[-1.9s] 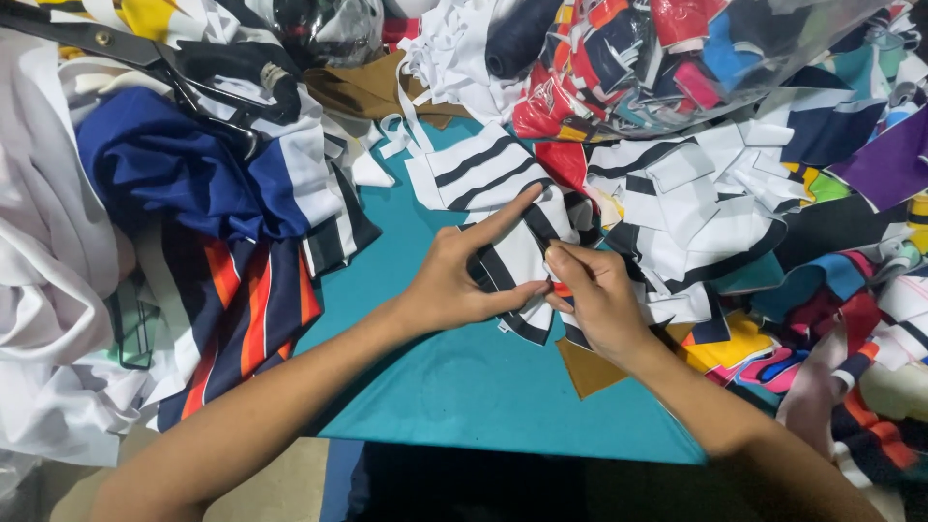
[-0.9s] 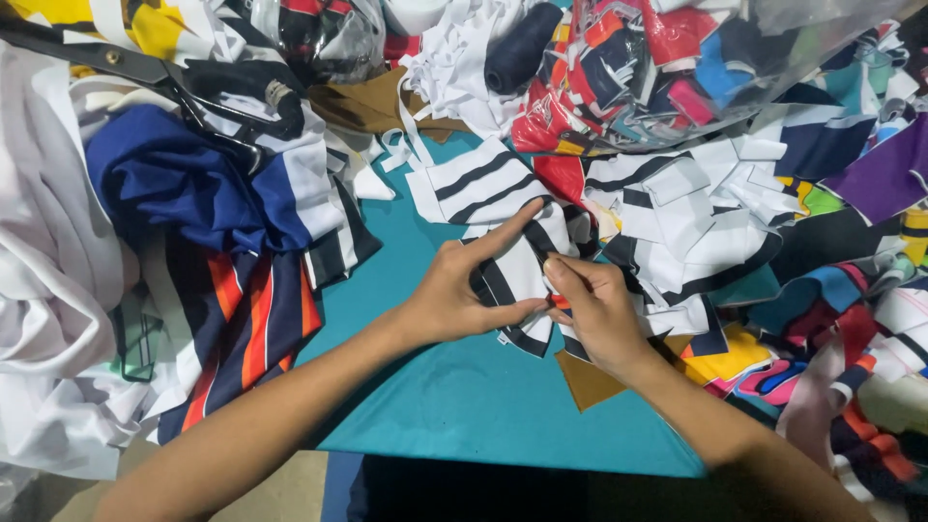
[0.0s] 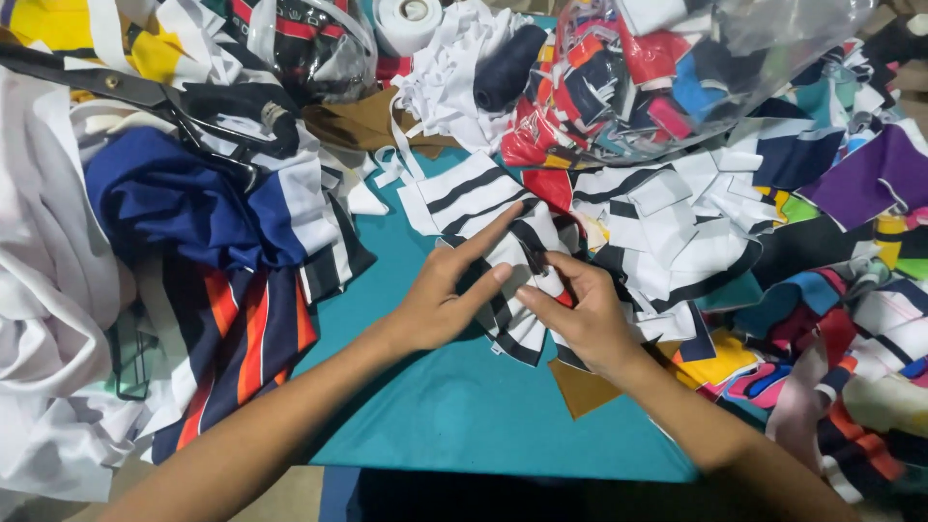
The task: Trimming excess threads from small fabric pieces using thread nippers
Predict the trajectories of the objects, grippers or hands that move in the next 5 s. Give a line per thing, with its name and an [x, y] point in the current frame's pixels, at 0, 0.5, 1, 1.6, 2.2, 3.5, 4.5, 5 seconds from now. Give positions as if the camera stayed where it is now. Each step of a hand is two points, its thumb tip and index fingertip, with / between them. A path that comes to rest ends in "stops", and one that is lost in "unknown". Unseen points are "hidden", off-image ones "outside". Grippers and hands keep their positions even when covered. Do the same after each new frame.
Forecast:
red and white thread nippers: [555, 286] [553, 277] [570, 289] [584, 263] [578, 270] [577, 286] [577, 282] [582, 290]
white fabric piece with black stripes: [516, 270] [498, 257] [494, 255] [521, 273] [520, 263] [521, 283] stops
left hand: [508, 270]/[519, 207] [490, 235]/[469, 171] [454, 202]/[437, 150] [507, 256]/[494, 194] [484, 237]/[457, 157] [498, 279]/[519, 265] [495, 288]/[519, 273] [495, 288]/[520, 259]
right hand: [517, 287]/[514, 256] [530, 284]/[517, 249] [545, 312]/[529, 284] [559, 288]/[529, 244] [547, 308]/[528, 278] [560, 311]/[540, 281] [560, 298]/[534, 241] [562, 310]/[544, 297]

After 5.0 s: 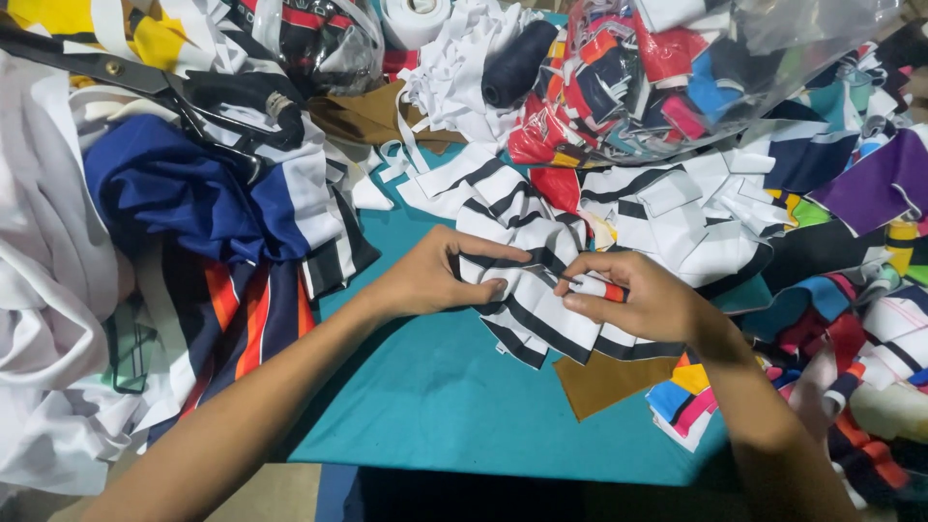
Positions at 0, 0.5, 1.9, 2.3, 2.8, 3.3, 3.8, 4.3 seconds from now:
red and white thread nippers: [592, 287] [559, 295] [557, 290] [550, 294] [551, 298] stops
white fabric piece with black stripes: [532, 283] [526, 282] [519, 273] [510, 262] [514, 277] stops
left hand: [506, 284]/[531, 254] [496, 284]/[524, 248] [488, 291]/[515, 276] [488, 277]/[514, 253] [483, 287]/[514, 259] [484, 302]/[525, 273] stops
right hand: [572, 307]/[553, 294] [554, 299]/[523, 300] [543, 285]/[533, 273] [535, 290]/[530, 280] [534, 297]/[528, 283] [531, 309]/[528, 291] stops

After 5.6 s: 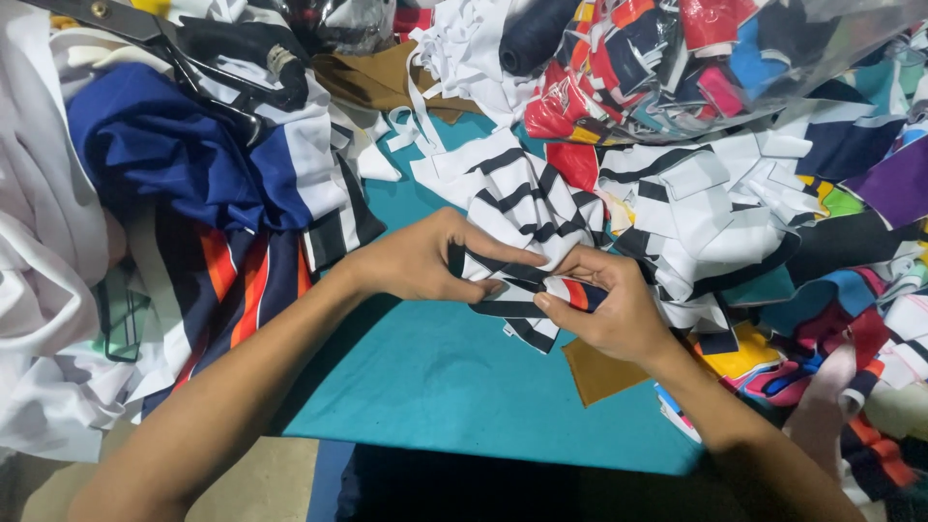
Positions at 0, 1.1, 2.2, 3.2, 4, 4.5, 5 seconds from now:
left hand: [491, 291]/[539, 262] [493, 293]/[540, 266] [499, 298]/[546, 267] [501, 301]/[550, 268] stops

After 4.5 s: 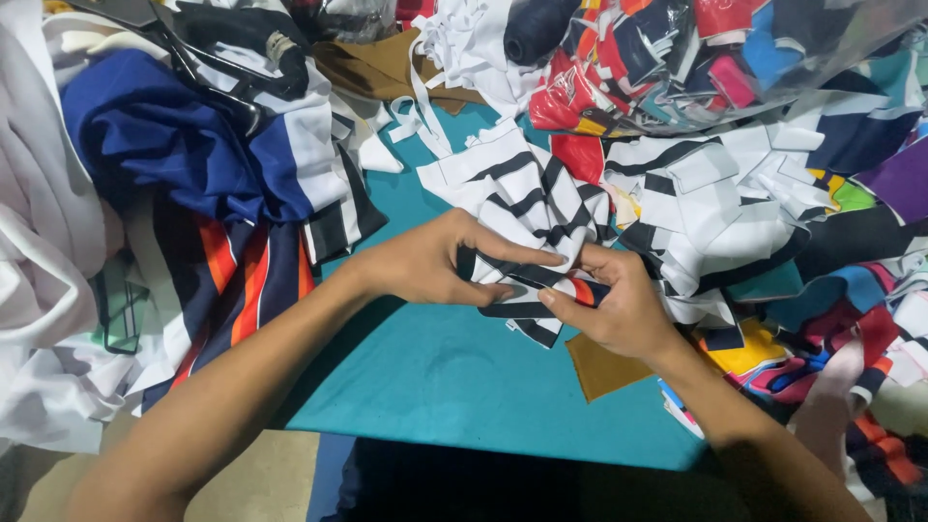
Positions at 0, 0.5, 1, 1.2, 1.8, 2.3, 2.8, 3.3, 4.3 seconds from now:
red and white thread nippers: [570, 287] [570, 288] [571, 288] [571, 288] [572, 285] [585, 272] [589, 275] [585, 271] [575, 287]
white fabric piece with black stripes: [532, 265] [532, 266] [534, 267] [533, 266] [531, 260] [528, 244] [532, 249] [529, 245] [530, 259]
left hand: [512, 300]/[561, 264] [508, 300]/[559, 261] [508, 300]/[559, 260] [508, 301]/[560, 261] [509, 286]/[559, 234] [504, 221]/[534, 191] [501, 239]/[540, 226] [498, 240]/[541, 206] [516, 284]/[555, 250]
right hand: [537, 292]/[531, 273] [539, 295]/[531, 271] [541, 293]/[534, 272] [539, 293]/[533, 274] [546, 289]/[539, 269] [562, 276]/[556, 252] [574, 275]/[568, 252] [559, 266]/[558, 260] [548, 287]/[544, 271]

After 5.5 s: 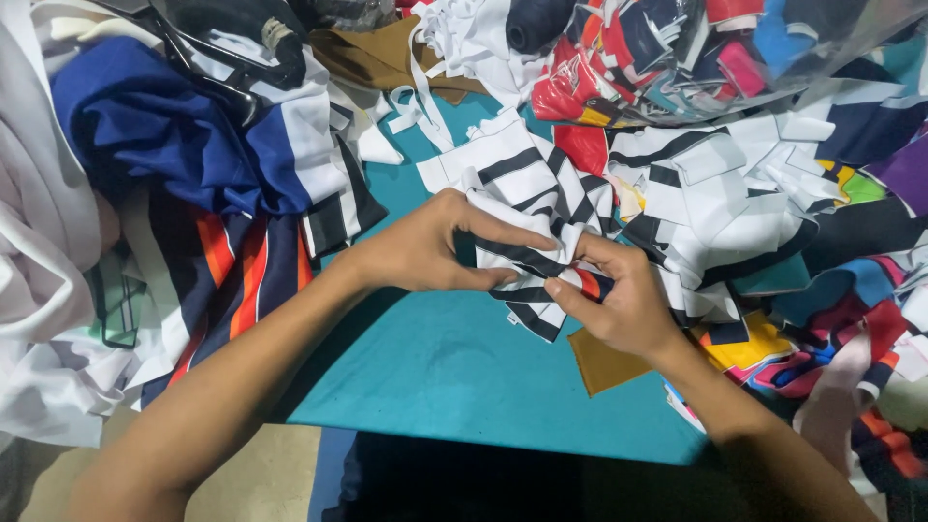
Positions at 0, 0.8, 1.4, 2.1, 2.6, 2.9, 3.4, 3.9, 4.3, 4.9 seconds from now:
right hand: [551, 278]/[552, 275] [553, 279]/[557, 280] [553, 280]/[555, 280] [551, 281]/[549, 279] [545, 279]/[544, 277] [547, 281]/[546, 277] [544, 278]/[542, 273] [546, 281]/[540, 273] stops

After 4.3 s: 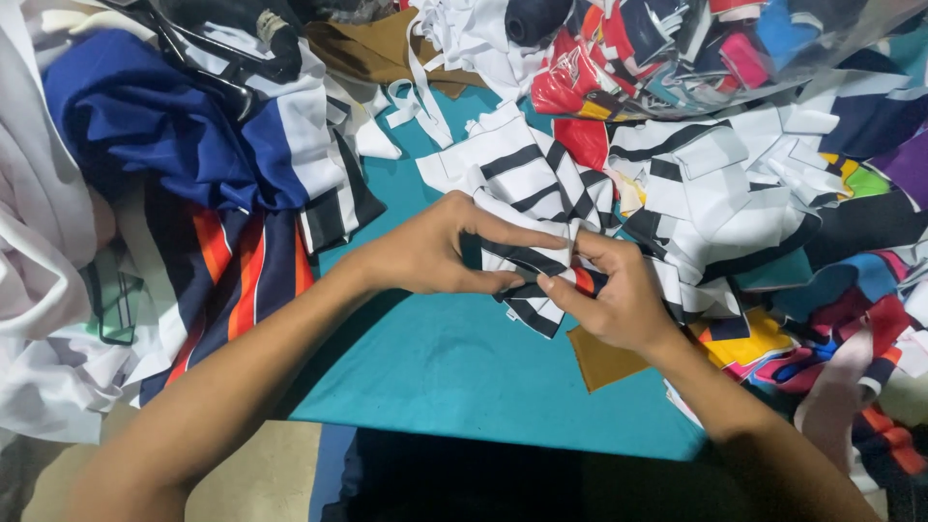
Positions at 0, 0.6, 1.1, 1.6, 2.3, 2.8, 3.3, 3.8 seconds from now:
right hand: [543, 276]/[538, 270] [533, 275]/[532, 270] [532, 275]/[540, 277] [538, 279]/[552, 286] [532, 274]/[537, 279] [531, 273]/[542, 282] [530, 272]/[537, 280] [528, 275]/[526, 270]

